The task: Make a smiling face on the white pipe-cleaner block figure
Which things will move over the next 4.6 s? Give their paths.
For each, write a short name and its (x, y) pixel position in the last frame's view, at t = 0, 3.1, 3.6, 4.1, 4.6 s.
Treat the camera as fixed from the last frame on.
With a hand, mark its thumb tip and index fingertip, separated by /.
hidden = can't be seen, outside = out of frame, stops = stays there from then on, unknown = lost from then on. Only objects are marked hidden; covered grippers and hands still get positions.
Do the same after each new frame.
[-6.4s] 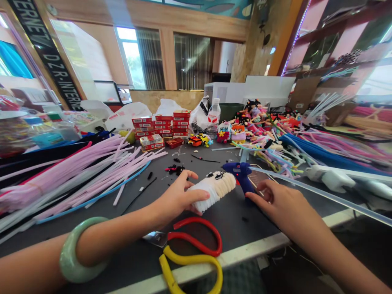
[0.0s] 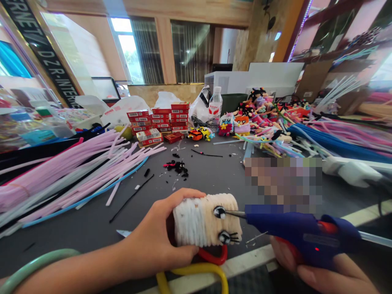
white and cream pipe-cleaner block figure: (206, 220) (206, 218) (206, 219) (211, 233) (210, 237)
blue hot glue gun: hidden (308, 237) (277, 206) (254, 184) (238, 168)
left hand: (195, 249)/(206, 204) (196, 247)/(204, 203) (196, 253)/(206, 206) (195, 266)/(211, 215) (195, 267)/(212, 217)

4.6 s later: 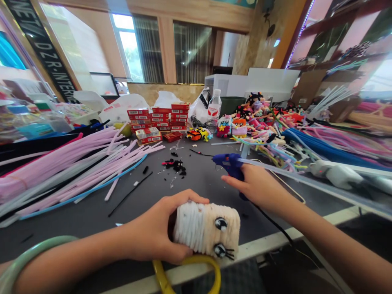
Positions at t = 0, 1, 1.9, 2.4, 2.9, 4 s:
white and cream pipe-cleaner block figure: (206, 230) (206, 226) (205, 222) (205, 221) (205, 226) (205, 230)
blue hot glue gun: (233, 167) (221, 169) stops
right hand: (223, 175)/(234, 182) (247, 208)/(248, 210) (254, 214)/(246, 218) (246, 212)/(245, 217) (247, 208)/(245, 215) (258, 224)/(244, 220)

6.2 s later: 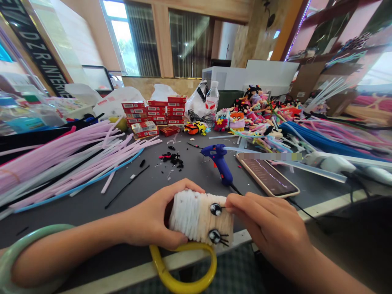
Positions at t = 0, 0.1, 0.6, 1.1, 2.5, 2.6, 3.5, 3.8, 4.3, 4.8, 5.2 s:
short black eyelash piece: hidden hidden hidden hidden hidden hidden (236, 202) (234, 208) (228, 210) stops
right hand: (239, 207)/(225, 208) (239, 207)/(225, 208) (238, 206)/(226, 208) (243, 201)/(237, 209) (241, 196)/(240, 207) (243, 195)/(240, 206) (239, 209)/(238, 207) (237, 214)/(233, 208) (234, 211)/(229, 214) (233, 210)/(231, 216) (231, 211)/(228, 216)

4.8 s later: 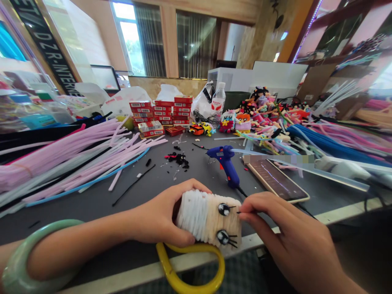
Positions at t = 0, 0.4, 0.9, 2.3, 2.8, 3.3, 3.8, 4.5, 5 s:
short black eyelash piece: (233, 207) (232, 207) (233, 206) (229, 196) stops
short black eyelash piece: (239, 212) (238, 215) (232, 211) (231, 200) stops
short black eyelash piece: hidden hidden hidden hidden hidden hidden (242, 202) (238, 208) (233, 206)
left hand: (197, 248)/(210, 202) (196, 248)/(209, 202) (195, 247)/(209, 202) (199, 240)/(208, 202) stops
right hand: (244, 213)/(242, 219) (242, 215)/(238, 219) (241, 212)/(241, 218) (256, 196)/(249, 204) (254, 205)/(245, 215) (251, 197)/(243, 203) (248, 205)/(243, 209) (251, 207)/(241, 214) (245, 205)/(236, 214)

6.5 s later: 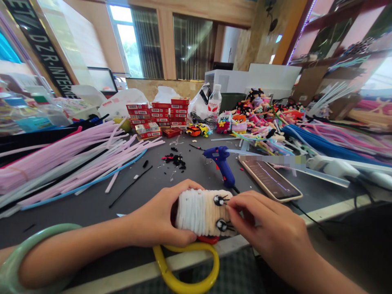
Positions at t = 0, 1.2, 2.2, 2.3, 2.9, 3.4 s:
white and cream pipe-cleaner block figure: (205, 213) (205, 212) (204, 214) (204, 214) (204, 210) (194, 187)
short black eyelash piece: (225, 196) (223, 195) (222, 196) (222, 196) (220, 191) (204, 165)
short black eyelash piece: (226, 200) (224, 199) (224, 200) (224, 200) (222, 195) (206, 168)
short black eyelash piece: (225, 204) (224, 202) (224, 203) (223, 203) (221, 198) (207, 171)
left hand: (195, 239)/(205, 200) (196, 241)/(203, 202) (196, 241)/(202, 202) (195, 242)/(203, 203) (196, 240)/(200, 200) (196, 216)/(185, 181)
right hand: (234, 206)/(229, 212) (239, 210)/(226, 203) (240, 205)/(224, 196) (239, 204)/(223, 197) (244, 202)/(232, 191) (232, 205)/(226, 189)

